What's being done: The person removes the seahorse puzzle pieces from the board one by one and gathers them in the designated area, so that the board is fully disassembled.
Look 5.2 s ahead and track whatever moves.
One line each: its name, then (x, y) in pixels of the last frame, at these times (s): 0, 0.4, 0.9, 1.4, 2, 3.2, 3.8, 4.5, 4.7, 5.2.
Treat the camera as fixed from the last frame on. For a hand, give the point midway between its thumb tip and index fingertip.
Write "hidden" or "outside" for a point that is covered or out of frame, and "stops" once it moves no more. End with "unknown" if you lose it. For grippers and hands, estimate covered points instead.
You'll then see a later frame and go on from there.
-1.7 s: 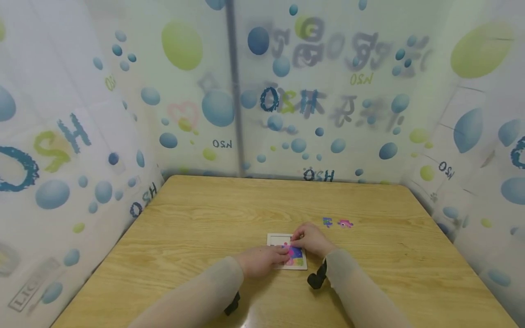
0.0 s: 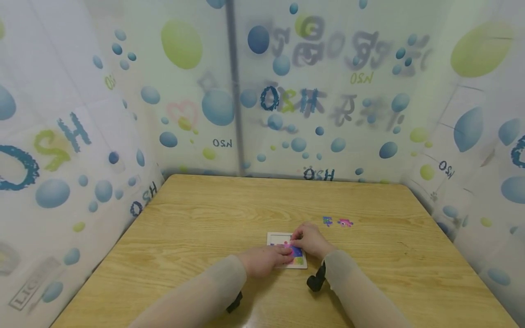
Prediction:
right hand: (287, 244) (287, 240) (287, 239) (289, 239) (289, 238) (290, 238) (291, 238) (291, 237) (291, 236) (296, 231)

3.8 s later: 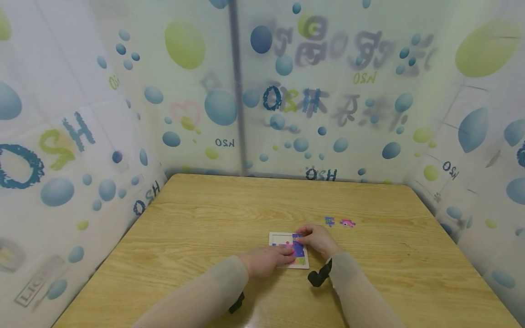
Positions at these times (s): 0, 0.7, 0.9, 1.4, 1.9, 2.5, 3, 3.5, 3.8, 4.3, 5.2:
blue-purple corner puzzle piece: (298, 238) (297, 238) (297, 236) (301, 234) (333, 224) (366, 223) (371, 227) stops
right hand: (292, 238) (293, 237) (293, 236) (298, 231) (330, 222) (362, 221) (368, 226) (368, 224) (367, 222) (335, 219) (289, 244)

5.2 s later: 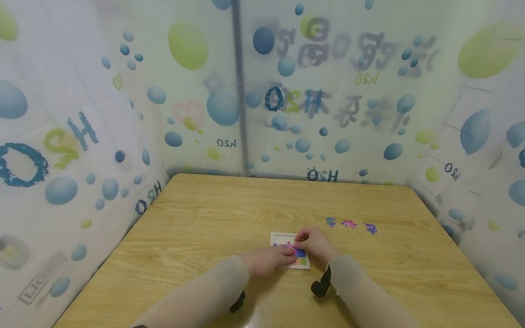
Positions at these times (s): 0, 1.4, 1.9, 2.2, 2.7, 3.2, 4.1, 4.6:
left hand: (287, 261) (271, 267) (275, 274) (275, 276) unknown
right hand: (291, 244) (273, 245) stops

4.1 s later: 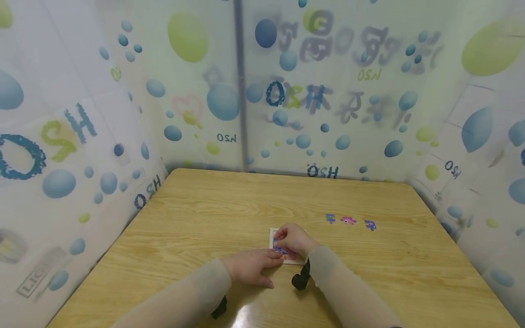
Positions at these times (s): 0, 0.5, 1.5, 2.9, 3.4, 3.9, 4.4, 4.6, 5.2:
blue edge puzzle piece with white patch: (277, 244) (277, 244) (277, 244) (277, 244) (277, 244) (278, 239) (281, 233) (284, 232) (311, 228)
right hand: (270, 243) (272, 244) (273, 244) (274, 242) (273, 241) (276, 236) (280, 229) (283, 227) (309, 225)

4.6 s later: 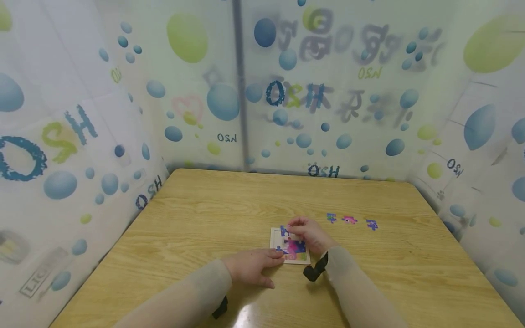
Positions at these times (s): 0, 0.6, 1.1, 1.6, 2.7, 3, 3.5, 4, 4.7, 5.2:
blue edge puzzle piece with white patch: (285, 231) (311, 227) (331, 229) (336, 236) hidden hidden (337, 237) stops
right hand: (283, 227) (309, 224) (328, 227) (334, 234) (319, 231) (300, 232) (284, 240) stops

